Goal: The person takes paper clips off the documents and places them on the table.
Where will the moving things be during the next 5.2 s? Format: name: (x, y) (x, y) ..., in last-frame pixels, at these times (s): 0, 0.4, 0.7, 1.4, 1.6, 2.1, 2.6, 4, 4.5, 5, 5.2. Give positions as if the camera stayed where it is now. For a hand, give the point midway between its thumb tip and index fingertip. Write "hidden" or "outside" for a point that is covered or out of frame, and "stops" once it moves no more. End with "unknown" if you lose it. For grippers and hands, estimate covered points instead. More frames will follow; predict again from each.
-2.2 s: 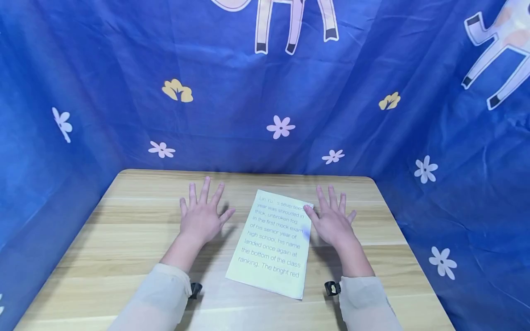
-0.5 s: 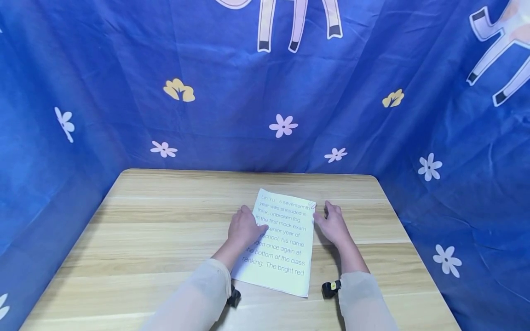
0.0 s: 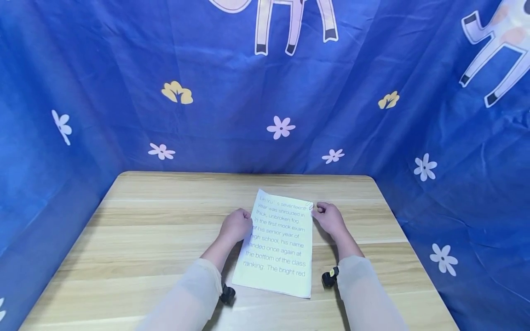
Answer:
red paper clip: (311, 208) hidden hidden hidden hidden hidden hidden (316, 203) (324, 209) stops
left hand: (235, 221) (235, 224) (234, 224) (234, 227) (233, 228) (232, 220) (231, 204) (233, 209) stops
right hand: (302, 208) (297, 207) (297, 206) (298, 202) (296, 202) (294, 203) (294, 201) (301, 201) (312, 205) (312, 209) (313, 210)

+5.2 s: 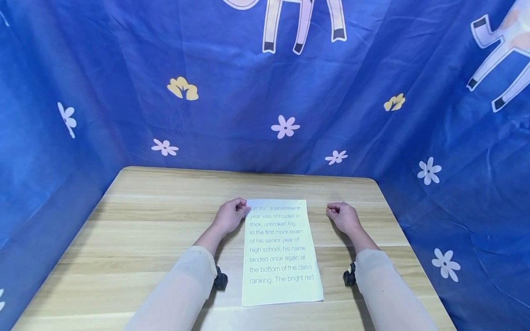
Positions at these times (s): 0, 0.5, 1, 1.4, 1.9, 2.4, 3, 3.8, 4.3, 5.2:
yellow paper clip: hidden hidden hidden hidden hidden hidden hidden (309, 200) (331, 196) (333, 208)
right hand: (314, 210) (315, 209) (317, 206) (329, 195) (291, 199) (288, 201) (289, 202) (294, 199) (318, 196) (320, 208)

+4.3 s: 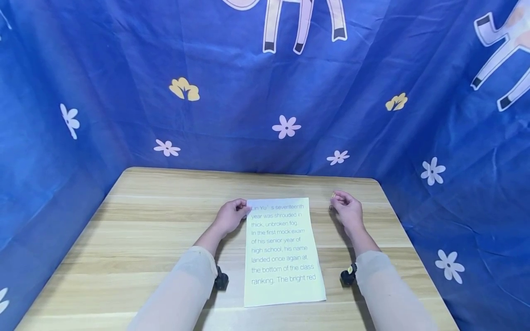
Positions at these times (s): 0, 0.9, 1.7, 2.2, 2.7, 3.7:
stack of printed paper sheets: (282, 247) (282, 248) (282, 248) (282, 248) (282, 249) (267, 243)
yellow paper clip: (333, 197) (335, 208) stops
left hand: (236, 208) (236, 208) (236, 207) (236, 208) (236, 209) (224, 204)
right hand: (319, 196) (322, 208) (323, 208) (324, 206) (335, 196) (299, 218)

